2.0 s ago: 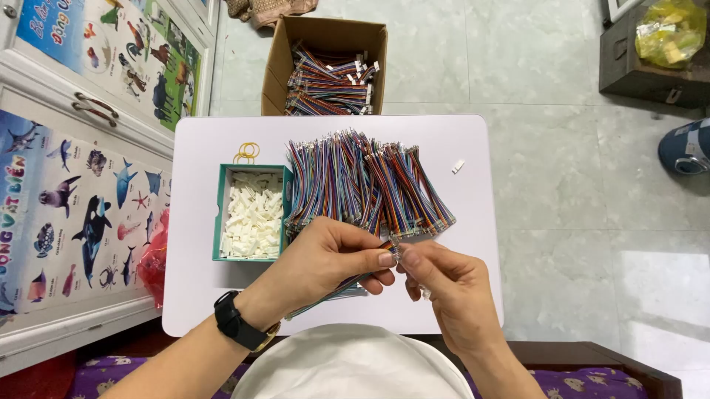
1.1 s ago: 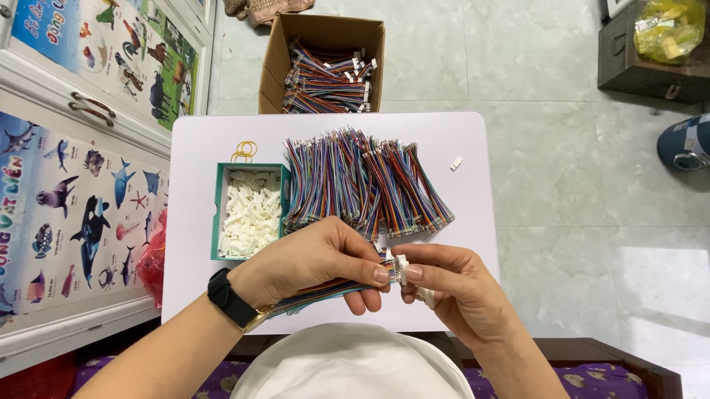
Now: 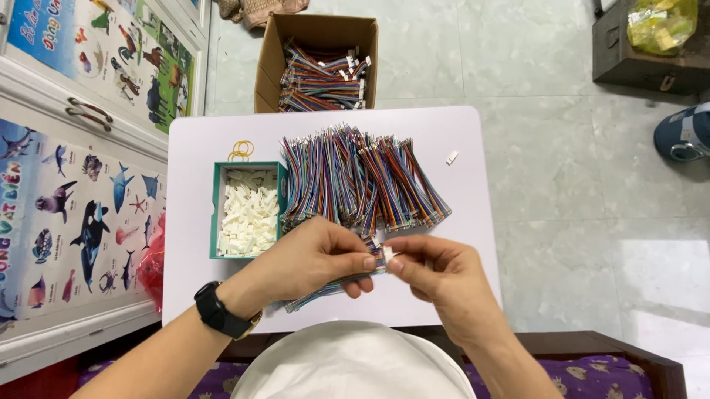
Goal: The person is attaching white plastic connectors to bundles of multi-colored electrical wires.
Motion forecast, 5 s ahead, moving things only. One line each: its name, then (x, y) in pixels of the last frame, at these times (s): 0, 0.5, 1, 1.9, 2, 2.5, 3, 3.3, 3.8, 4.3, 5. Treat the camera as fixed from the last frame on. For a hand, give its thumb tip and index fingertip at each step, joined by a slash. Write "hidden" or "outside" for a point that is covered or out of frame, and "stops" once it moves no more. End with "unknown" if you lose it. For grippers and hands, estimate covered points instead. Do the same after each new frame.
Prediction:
multi-colored wire bundle: (331, 279) (335, 268) (329, 259) hidden hidden hidden hidden hidden hidden hidden hidden
multi-colored wire bundle: hidden hidden hidden (378, 192) (387, 187) (368, 261) (363, 271) (366, 273) (341, 258) (338, 270) (323, 276)
white plastic connector: hidden hidden hidden hidden hidden hidden hidden hidden (407, 240) (402, 246) (393, 255)
left hand: (371, 266)/(374, 279) (373, 266)/(365, 285) (366, 262)/(366, 274) (391, 226)/(396, 234) (394, 227)/(399, 231) (393, 231)/(401, 236) (392, 245)/(399, 246) (396, 245)/(403, 246) (376, 229)/(387, 236) (380, 251)/(390, 254) (368, 267)/(374, 277)
right hand: (395, 267)/(388, 248) (395, 264)/(392, 247) (387, 249)/(385, 239) (388, 243)/(383, 243) (390, 249)/(386, 250) (432, 222)/(409, 226) (433, 194)/(391, 209) (409, 199)/(393, 208) (411, 239)/(410, 199) (396, 241)/(383, 245) (405, 258)/(391, 248)

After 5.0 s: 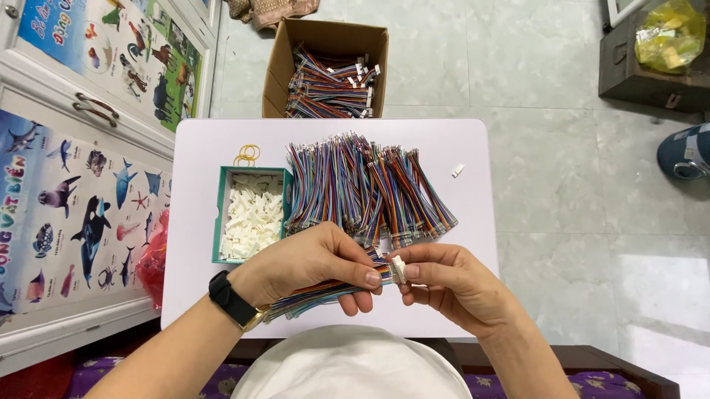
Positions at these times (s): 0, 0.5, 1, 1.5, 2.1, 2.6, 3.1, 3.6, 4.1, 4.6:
right hand: (410, 272)/(396, 261) (407, 274)/(393, 262) (402, 277)/(394, 265) (410, 274)/(397, 266) (412, 277)/(401, 268) (404, 273)/(396, 262) (401, 278)/(394, 267) (402, 279)/(395, 271) (400, 276)/(393, 266) (400, 282)/(393, 274)

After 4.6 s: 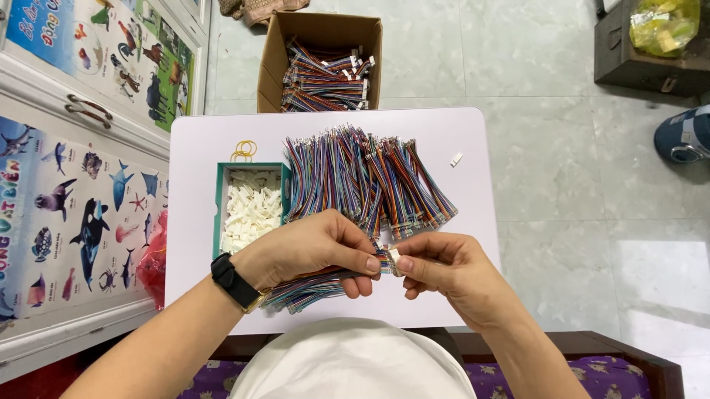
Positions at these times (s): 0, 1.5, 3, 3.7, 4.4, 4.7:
bunch of wire bundles with white connectors: (316, 293) (316, 293) (332, 266) (327, 259) (338, 90) (326, 81)
left hand: (374, 270)/(374, 279) (372, 271)/(367, 288) (332, 286)/(329, 236) (323, 281)/(321, 264) (330, 115)/(338, 75) (347, 121)/(343, 111)
right hand: (402, 266)/(394, 258) (391, 268)/(386, 263) (386, 268)/(387, 243) (408, 256)/(403, 247) (466, 187)/(472, 178) (443, 175)/(456, 176)

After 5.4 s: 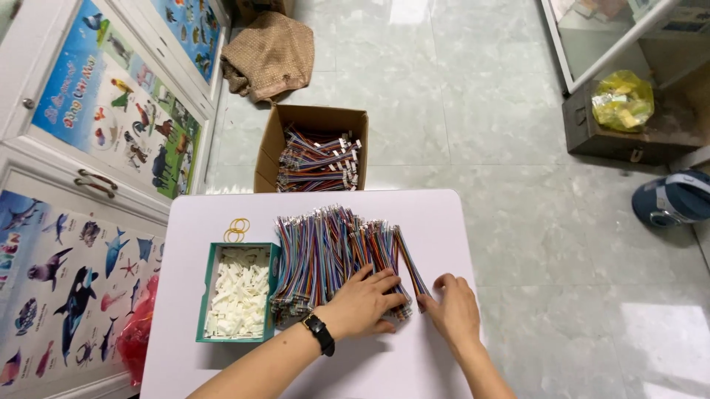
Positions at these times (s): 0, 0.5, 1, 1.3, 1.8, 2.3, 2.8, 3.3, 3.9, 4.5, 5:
multi-colored wire bundle: (412, 266) (419, 268) (374, 253) (360, 266) (338, 337) (334, 356) (334, 356) (322, 352) (321, 363) (311, 361) (309, 361)
left hand: (393, 333)/(404, 298) (395, 303)/(397, 303) (392, 305)/(400, 302) (378, 279)/(385, 283) (374, 292)/(378, 301) (376, 307)/(382, 319) (373, 305)/(385, 305) (366, 301)/(377, 308) (375, 351)/(379, 356) (366, 352)/(365, 362) (367, 349)/(364, 359)
right hand: (422, 300)/(438, 290) (428, 288)/(419, 294) (389, 315)/(382, 322) (381, 323)/(378, 332) (399, 277)/(385, 279) (375, 289)/(368, 289) (399, 277)/(374, 289) (399, 282)/(374, 278) (389, 330)/(381, 322) (398, 335)/(382, 326) (394, 329)/(382, 324)

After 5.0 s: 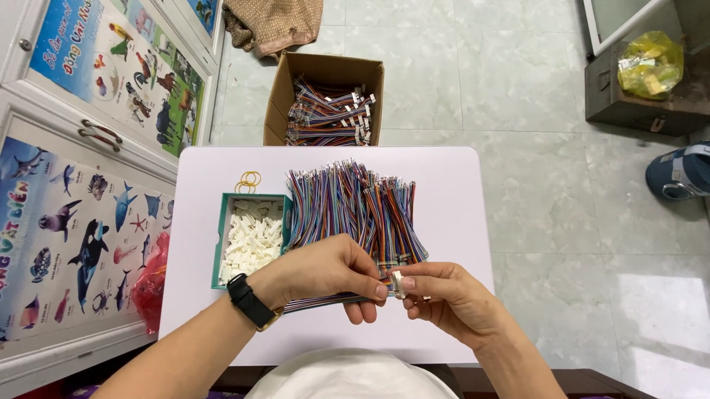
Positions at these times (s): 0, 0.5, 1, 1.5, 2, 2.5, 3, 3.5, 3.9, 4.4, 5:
white plastic connector: (397, 284) (396, 286) (390, 286) (390, 280) (390, 265) (375, 292) (376, 295) stops
multi-colored wire bundle: (328, 299) (331, 295) (329, 294) (332, 287) (341, 271) (335, 298) (332, 304) stops
multi-colored wire bundle: hidden hidden hidden hidden hidden (410, 225) (418, 225) (398, 207) (394, 210) (378, 246) (363, 311)
left hand: (383, 296)/(378, 306) (380, 293)/(378, 304) (380, 300)/(372, 308) (376, 288)/(376, 301) (373, 276)/(367, 290) (369, 300)/(368, 301) (409, 268)/(407, 255) (406, 257)/(414, 265) (400, 264)/(409, 272) (371, 197)/(384, 194) (398, 272)/(400, 279)
right hand: (407, 282)/(395, 277) (405, 286)/(394, 279) (394, 293)/(388, 286) (392, 288)/(387, 277) (395, 269)/(390, 262) (418, 261)/(432, 258) (445, 258)/(439, 270) (412, 272)/(416, 285) (402, 272)/(398, 281) (393, 310)/(384, 311) (406, 247)/(396, 254)

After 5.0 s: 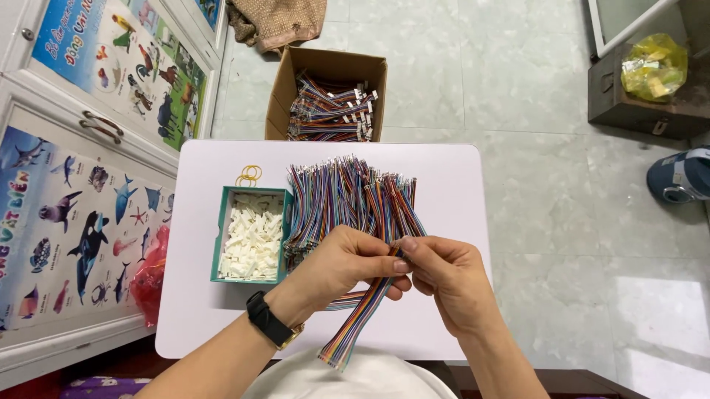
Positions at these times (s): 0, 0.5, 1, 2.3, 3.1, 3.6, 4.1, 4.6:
multi-colored wire bundle: (365, 307) (357, 297) (348, 308) (332, 293) (330, 305) (334, 287) (340, 284) (339, 293)
white plastic connector: hidden hidden hidden (400, 282) (394, 279) (392, 274) (387, 274) (386, 282)
left hand: (401, 268)/(403, 276) (395, 259)/(401, 266) (393, 293)/(398, 300) (385, 293)/(380, 303) (380, 290)/(382, 304) (379, 285)/(373, 295) stops
right hand: (410, 244)/(400, 251) (424, 241)/(398, 240) (411, 269)/(403, 264) (410, 282)/(400, 275) (400, 286)/(396, 276) (396, 282)/(391, 273) (391, 278)/(387, 273) (391, 287)/(385, 281)

